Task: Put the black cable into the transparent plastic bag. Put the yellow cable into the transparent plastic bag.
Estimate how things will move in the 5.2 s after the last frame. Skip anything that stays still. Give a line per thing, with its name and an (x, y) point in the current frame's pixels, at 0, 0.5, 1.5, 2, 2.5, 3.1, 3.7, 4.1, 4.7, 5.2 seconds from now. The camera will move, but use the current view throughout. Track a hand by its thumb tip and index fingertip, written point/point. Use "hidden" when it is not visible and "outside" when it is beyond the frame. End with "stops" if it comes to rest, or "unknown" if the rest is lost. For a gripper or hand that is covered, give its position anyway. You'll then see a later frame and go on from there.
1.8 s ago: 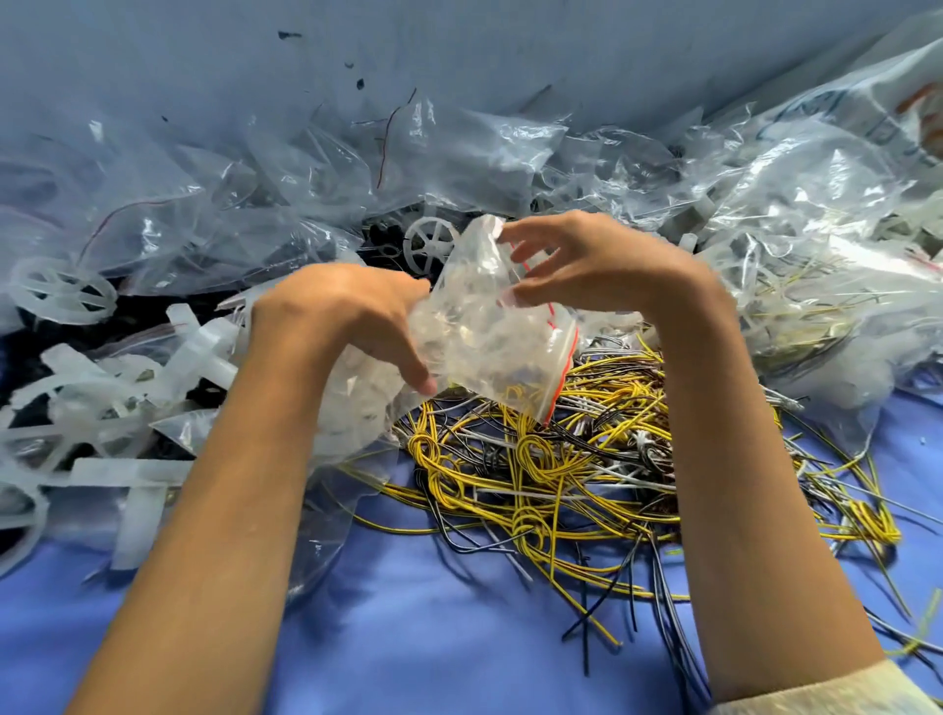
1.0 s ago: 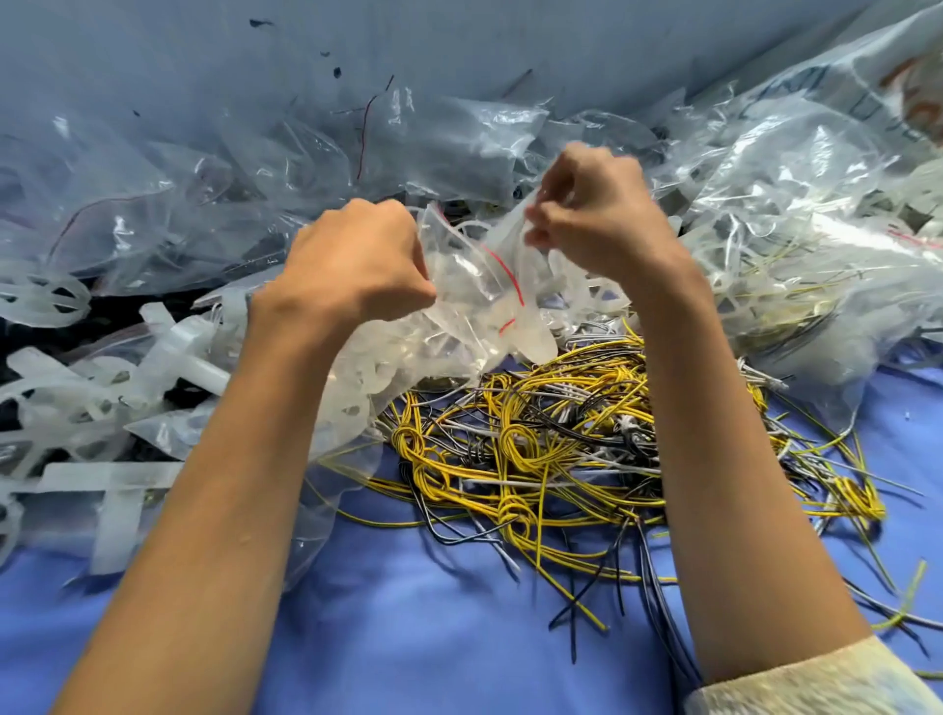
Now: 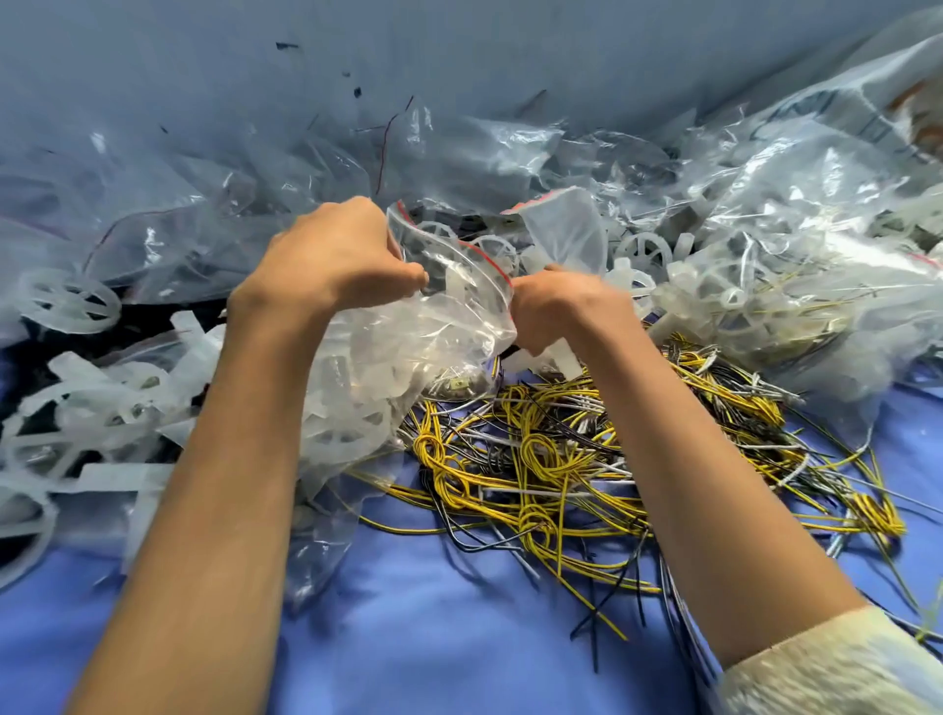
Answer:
clear zip bag with white plastic parts: (410, 336) (408, 333) (425, 324) (434, 340) (424, 341) (446, 338) (447, 339) (466, 349) (466, 345) (466, 340)
small black cable piece: hidden hidden (508, 213) (478, 256) (453, 379) (458, 386) (457, 386) hidden hidden hidden
knotted yellow cable: hidden hidden hidden hidden hidden (624, 383) (597, 321) (611, 190) (557, 191) (548, 181)
left hand: (420, 276)/(399, 291) (406, 284)/(436, 284) (468, 242)/(486, 226) (467, 213)/(498, 208) (470, 202)/(502, 220) (480, 243)/(488, 241) (483, 236)/(495, 238) (552, 239)/(555, 243) (567, 218)/(555, 232) (548, 209)/(548, 194)
right hand: (530, 341)/(531, 335) (493, 312)/(497, 304) (513, 183)/(529, 181) (488, 269)/(475, 258) (491, 287)/(454, 273) (616, 379)/(606, 363) (599, 325)/(587, 311) (613, 167)/(603, 164) (555, 200)/(535, 142) (588, 171)/(548, 155)

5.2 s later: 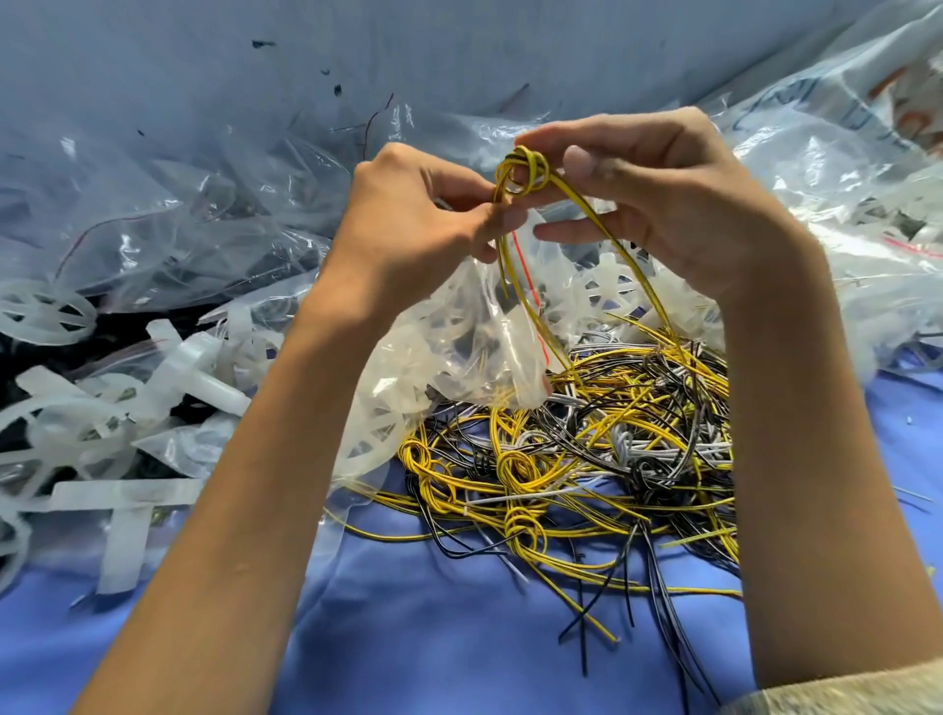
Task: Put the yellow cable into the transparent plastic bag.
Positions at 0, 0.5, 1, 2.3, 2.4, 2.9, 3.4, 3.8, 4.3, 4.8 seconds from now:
clear zip bag with white plastic parts: (446, 342) (451, 338) (452, 336) (475, 360) (477, 368) (440, 353) (419, 353) (412, 353) (418, 342) (427, 343)
knotted yellow cable: (523, 177) (495, 205) (495, 204) (573, 225) (578, 230) (510, 279) (384, 352) (373, 335) (411, 329) (389, 336)
left hand: (525, 206)/(524, 190) (503, 222)/(501, 206) (489, 198)/(492, 180) (574, 270)/(542, 212) (543, 302)/(536, 237) (466, 266)/(495, 242) (453, 245)/(496, 227) (456, 230)/(507, 209) (447, 227)/(496, 217) (467, 231)/(506, 222)
right hand: (563, 166)/(522, 150) (533, 198)/(486, 249) (509, 239)/(485, 266) (616, 203)/(606, 186) (621, 210)/(609, 193) (548, 253)/(521, 250) (448, 310)/(437, 311) (422, 311)/(396, 317) (507, 319)/(445, 282) (452, 280)/(454, 296)

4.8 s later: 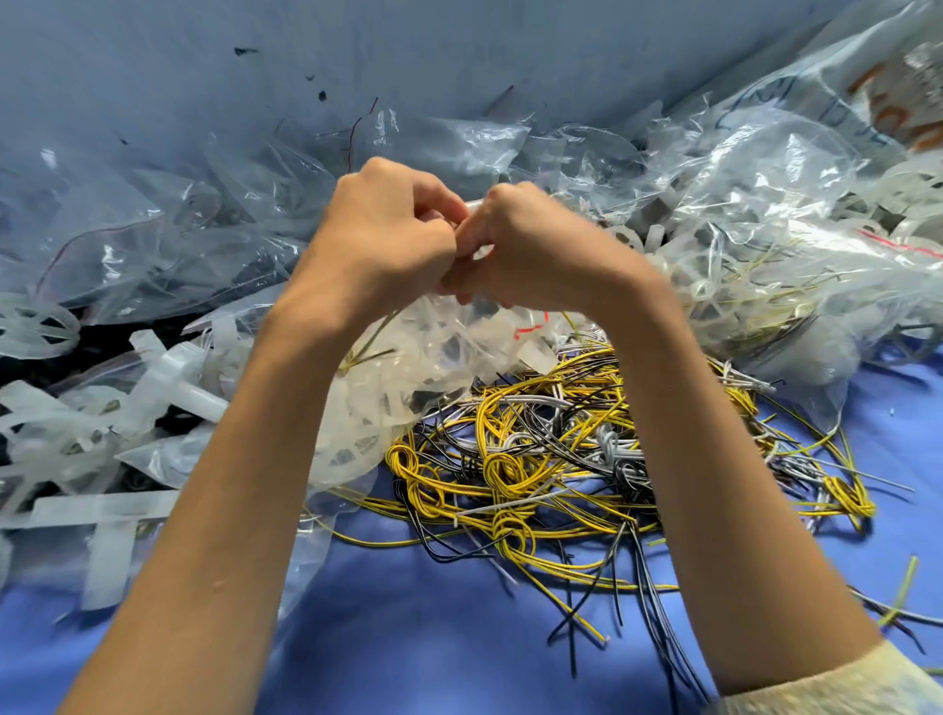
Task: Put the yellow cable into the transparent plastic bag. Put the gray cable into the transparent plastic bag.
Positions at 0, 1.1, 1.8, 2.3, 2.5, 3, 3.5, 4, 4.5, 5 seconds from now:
clear zip bag with white plastic parts: (410, 348) (407, 348) (403, 347) (400, 349) (400, 347) (403, 350) (410, 344) (410, 342) (417, 346) (453, 374)
knotted gray cable: hidden hidden hidden hidden hidden hidden hidden (541, 361) (571, 243) (596, 272)
left hand: (446, 236)/(486, 225) (436, 230)/(485, 212) (422, 225)/(475, 215) (425, 228)/(480, 216) (417, 225)/(475, 212) (432, 228)/(485, 218) (406, 216)/(458, 209) (408, 214)/(456, 209) (456, 227)/(485, 217) (553, 282)/(561, 270)
right hand: (434, 284)/(435, 301) (430, 293)/(409, 287) (456, 310)/(438, 334) (454, 323)/(470, 338) (451, 354)/(445, 365) (458, 344)/(449, 358) (557, 363)/(554, 358) (540, 365)/(554, 372) (560, 243)/(544, 235) (554, 196)/(541, 196)

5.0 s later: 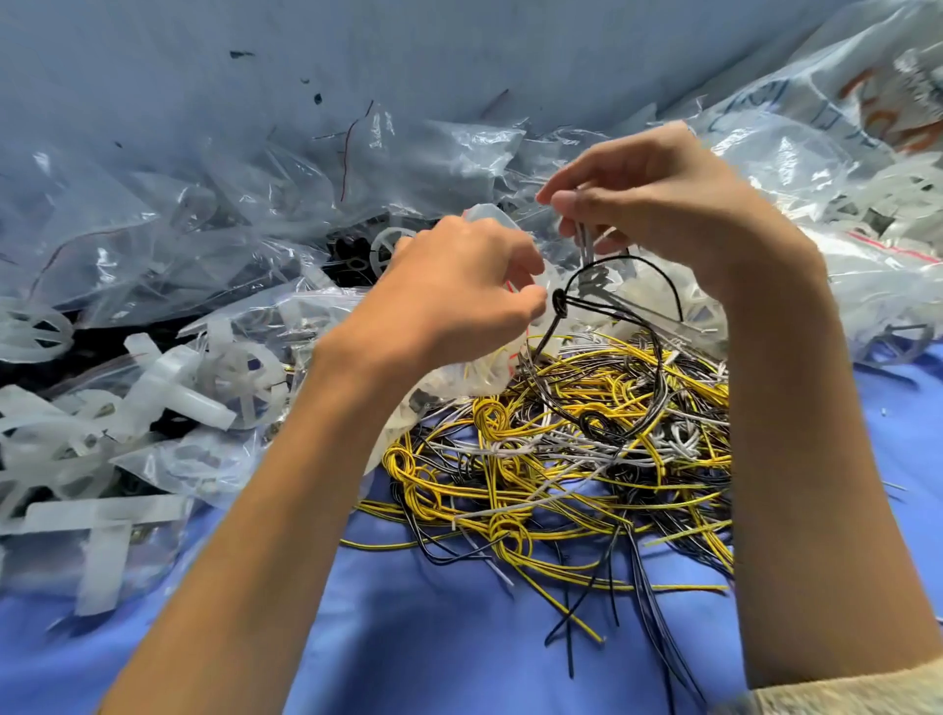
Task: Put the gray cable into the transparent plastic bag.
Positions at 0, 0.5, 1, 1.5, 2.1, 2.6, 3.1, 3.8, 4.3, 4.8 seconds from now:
clear zip bag with white plastic parts: (449, 376) (461, 380) (444, 357) (434, 352) (428, 356) (420, 351) (403, 353) (409, 347) (397, 353) (399, 354)
knotted yellow cable: hidden hidden hidden (418, 340) (417, 341) (391, 351) (383, 344) (382, 344) (372, 370) (372, 365)
knotted gray cable: (591, 274) (570, 272) (523, 284) (506, 258) (513, 259) (476, 301) (415, 343) (456, 265) (394, 338) (376, 342)
knotted black cable: (597, 299) (594, 358) stops
left hand: (548, 284)/(556, 272) (587, 278)/(559, 300) (509, 231)/(509, 264) (503, 202)/(501, 251) (483, 270)/(491, 263) (451, 244)/(484, 238) (429, 234)/(487, 222) (426, 223)/(449, 207) (426, 213)/(444, 196) (430, 213)/(449, 197)
right hand: (549, 198)/(536, 198) (543, 198)/(537, 201) (495, 252)/(466, 228) (514, 267)/(480, 212) (536, 226)/(503, 221) (467, 277)/(452, 272) (470, 302)/(484, 323) (479, 227)/(491, 263) (460, 308)/(462, 328) (424, 314)/(432, 340)

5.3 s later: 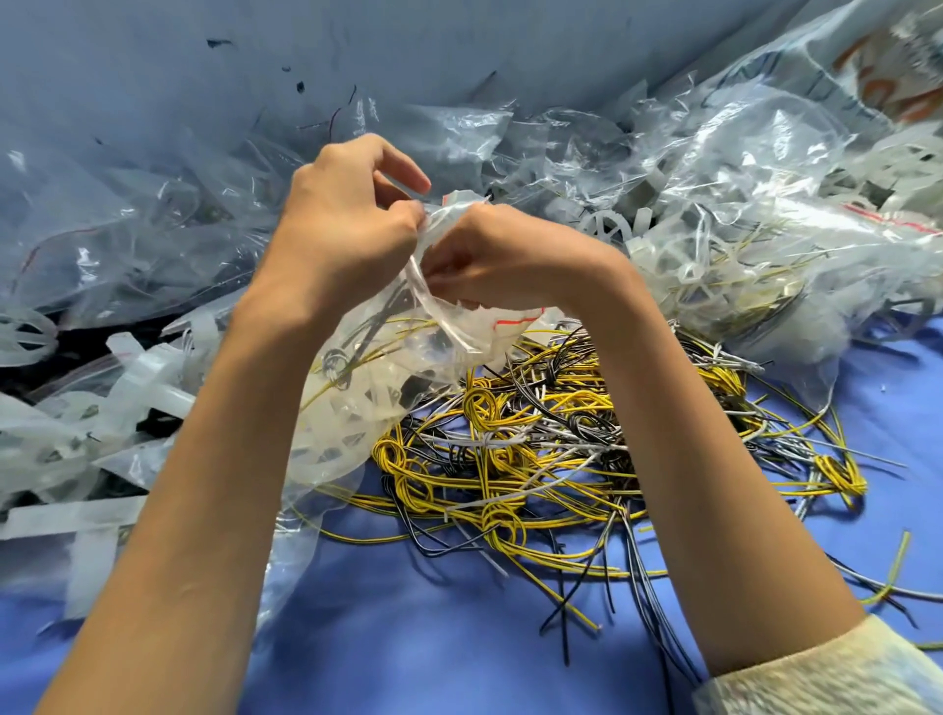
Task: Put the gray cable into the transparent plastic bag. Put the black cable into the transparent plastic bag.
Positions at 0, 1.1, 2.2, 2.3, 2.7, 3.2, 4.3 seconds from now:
clear zip bag with white plastic parts: (386, 342) (396, 339) (403, 336) (407, 338) (432, 364) (429, 356) (415, 341)
knotted yellow cable: (362, 360) (367, 358) (369, 359) (371, 358) hidden hidden (398, 349)
knotted gray cable: (357, 345) (357, 366) (362, 371) (366, 372) hidden hidden (375, 377)
knotted black cable: (575, 342) (575, 342) (559, 269) (555, 250) (524, 202) (513, 235) (478, 225)
left hand: (415, 197)/(432, 181) (390, 202)/(430, 193) (426, 219)/(453, 216) (448, 230)/(465, 219) (559, 241)/(539, 267) (522, 238)/(518, 244) (500, 192)/(493, 196)
right hand: (426, 283)/(444, 309) (534, 302)/(531, 306) (558, 258)/(550, 261) (563, 242)/(552, 249) (533, 172)/(530, 193) (523, 218)/(498, 212) (480, 236)/(471, 257)

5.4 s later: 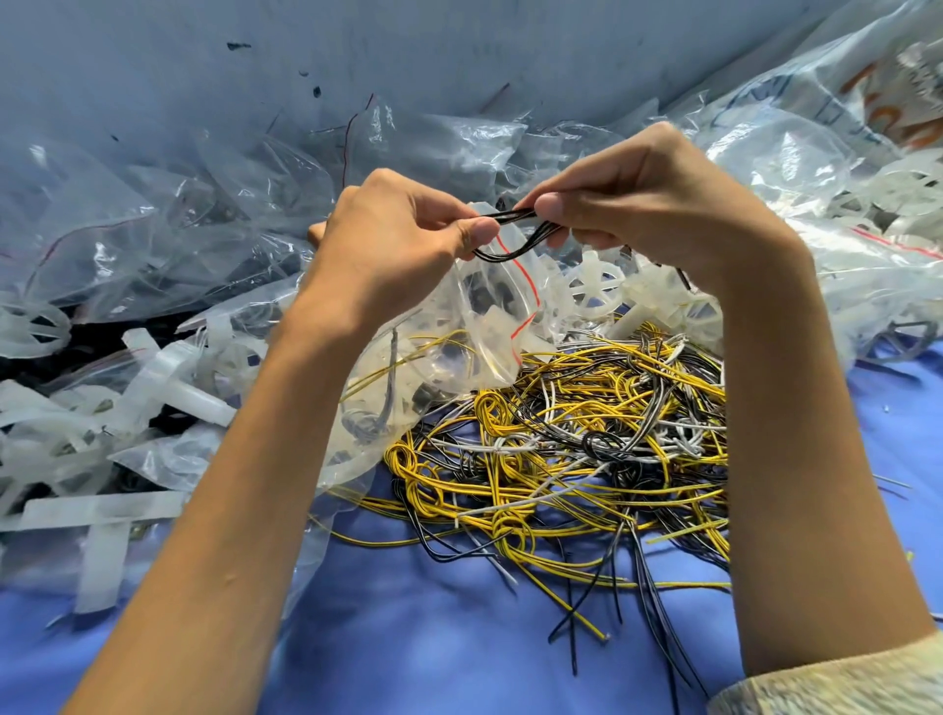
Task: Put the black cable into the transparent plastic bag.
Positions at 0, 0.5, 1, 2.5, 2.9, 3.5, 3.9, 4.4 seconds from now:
clear zip bag with white plastic parts: (424, 342) (418, 345) (404, 351) stops
knotted yellow cable: (401, 358) (389, 367) (377, 371) (371, 376) stops
knotted black cable: (513, 236) (508, 269) (413, 323) (385, 333) (398, 349) stops
left hand: (509, 213)/(508, 233) (463, 243)/(470, 222) (445, 222)/(471, 211) (450, 224)/(474, 211) (452, 223)/(473, 213) (450, 221)/(467, 210) (445, 212)/(457, 203) (444, 209)/(455, 204)
right hand: (534, 207)/(518, 201) (527, 238)/(517, 247) (452, 301)/(448, 318) (458, 322)/(424, 331) (482, 322)/(426, 313) (465, 312)/(442, 316) (487, 304)/(443, 269) (450, 296)/(455, 319)

